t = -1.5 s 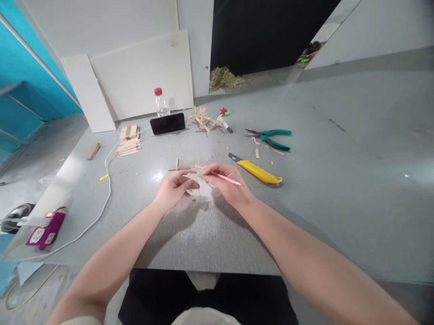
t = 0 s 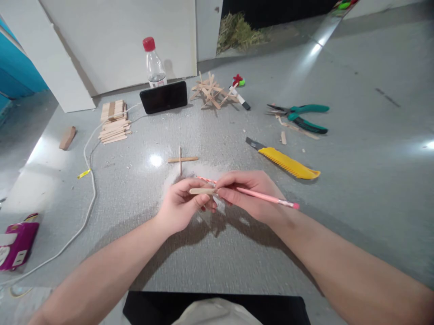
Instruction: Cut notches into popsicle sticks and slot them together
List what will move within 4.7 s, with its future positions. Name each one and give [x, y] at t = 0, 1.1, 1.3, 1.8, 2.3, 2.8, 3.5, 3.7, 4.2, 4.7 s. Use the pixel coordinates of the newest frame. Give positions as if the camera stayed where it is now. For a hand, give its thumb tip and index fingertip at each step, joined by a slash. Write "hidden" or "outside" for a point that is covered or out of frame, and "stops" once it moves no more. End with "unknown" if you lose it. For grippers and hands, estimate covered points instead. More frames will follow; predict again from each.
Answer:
pink pencil: [250, 192] [252, 189] [250, 191] [250, 197] [251, 198] stops
left hand: [209, 195]/[209, 194] [210, 195]/[200, 182] [212, 200]/[209, 179] [211, 199]/[212, 187] stops
right hand: [215, 191]/[213, 198] [217, 185]/[215, 189] [218, 185]/[214, 186] [219, 188]/[218, 186] stops

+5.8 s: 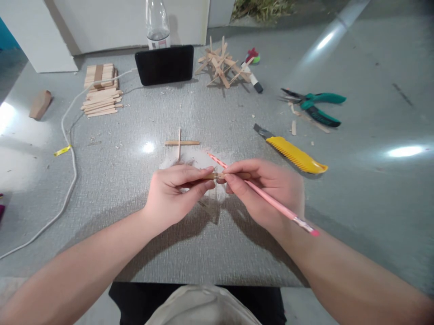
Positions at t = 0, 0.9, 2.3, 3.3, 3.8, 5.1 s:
pink pencil: [260, 192] [252, 149] [214, 158] [233, 156] [226, 166] [254, 154]
notched popsicle stick: [214, 177] [224, 141] hidden [226, 140] stops
notched popsicle stick: [180, 144] [180, 144] [182, 160] [174, 161] stops
darker plain popsicle stick: [182, 143] [182, 143] [194, 161] [214, 167] [213, 179] [210, 153]
clear triangle ruler: [210, 205] [210, 205] [210, 205] [200, 211] [197, 198] [206, 179]
left hand: [214, 187]/[218, 172] [199, 182]/[206, 172] [178, 165]/[180, 160] [194, 204]/[184, 190] [175, 198]/[180, 192] [202, 203]/[210, 184]
right hand: [224, 176]/[222, 176] [238, 147]/[233, 144] [204, 159]/[204, 166] [218, 164]/[224, 168] [219, 169]/[222, 179] [253, 155]/[225, 159]

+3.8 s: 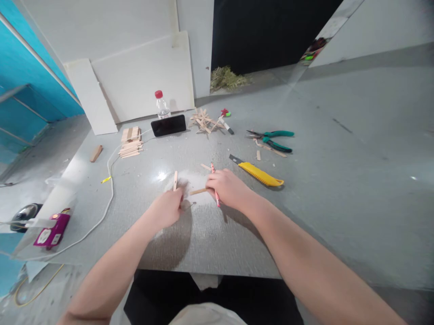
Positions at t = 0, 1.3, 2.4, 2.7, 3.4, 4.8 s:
pink pencil: [215, 185] [221, 175] [231, 183] stops
darker plain popsicle stick: [199, 191] [197, 177] [201, 182] stops
clear triangle ruler: [186, 200] [197, 191] stops
left hand: [179, 208]/[183, 203] [197, 212]/[203, 198] [199, 211]/[203, 203] [199, 209]/[203, 204] [200, 213]/[202, 205] [202, 209]/[203, 200]
right hand: [211, 187]/[213, 195] [220, 175]/[206, 179] [213, 190]/[214, 186] [214, 187]/[218, 186] [217, 184]/[219, 196] [218, 187]/[214, 189]

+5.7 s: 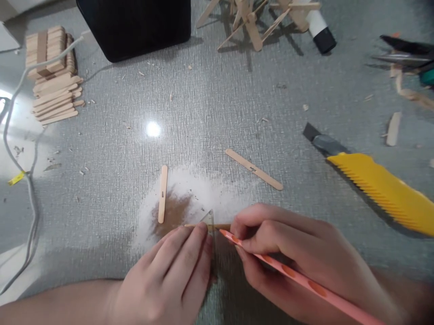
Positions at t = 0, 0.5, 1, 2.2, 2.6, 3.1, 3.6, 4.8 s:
pink pencil: [305, 282] [305, 281] [306, 280] [303, 277] [302, 275] [303, 277] [310, 274] [326, 281]
right hand: [247, 246]/[266, 268] [246, 244]/[261, 266] [246, 241]/[259, 263] [240, 234]/[256, 257] [239, 236]/[254, 258] [241, 239]/[259, 263] [242, 238]/[264, 262] [252, 243]/[264, 262]

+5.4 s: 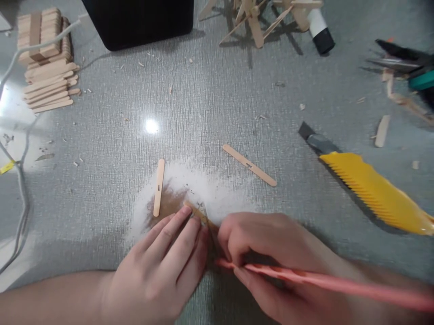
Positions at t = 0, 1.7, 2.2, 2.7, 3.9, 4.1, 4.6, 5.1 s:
pink pencil: [325, 283] hidden [345, 315] [294, 299] [288, 280] [294, 243] [288, 260] [291, 258]
clear triangle ruler: [202, 233] [199, 247] stops
left hand: [197, 257]/[205, 235] [209, 267]/[200, 234] [210, 264]/[204, 225] [203, 255]/[205, 231] [203, 255]/[202, 237] [205, 255]/[202, 234] [207, 254]/[203, 235] [206, 257]/[202, 238]

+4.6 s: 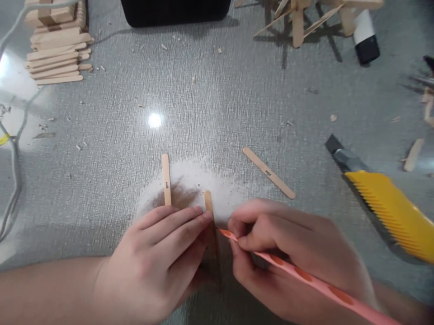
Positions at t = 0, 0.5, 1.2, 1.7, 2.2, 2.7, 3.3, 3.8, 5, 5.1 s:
pink pencil: [315, 283] [318, 280] [320, 280] [319, 281] [322, 279] [322, 279] [317, 286] [267, 320] [306, 300] [297, 301]
clear triangle ruler: [207, 251] [208, 251] [208, 251] [208, 251] [208, 251] [209, 251] [211, 252] [205, 248] [203, 240] [201, 239]
left hand: [213, 261]/[209, 240] [212, 264]/[209, 242] [213, 264]/[210, 240] [215, 264]/[209, 240] [214, 262]/[211, 238] [214, 262]/[208, 237] [215, 266]/[204, 243] [200, 256]/[204, 235] [192, 270]/[203, 245] [193, 269]/[204, 242]
right hand: [237, 239]/[259, 265] [236, 232]/[258, 257] [237, 231]/[264, 256] [235, 230]/[260, 254] [235, 228]/[257, 252] [236, 231]/[261, 256] [251, 238]/[254, 260] [246, 278]/[219, 263] [243, 243]/[244, 265] [238, 247]/[240, 270]

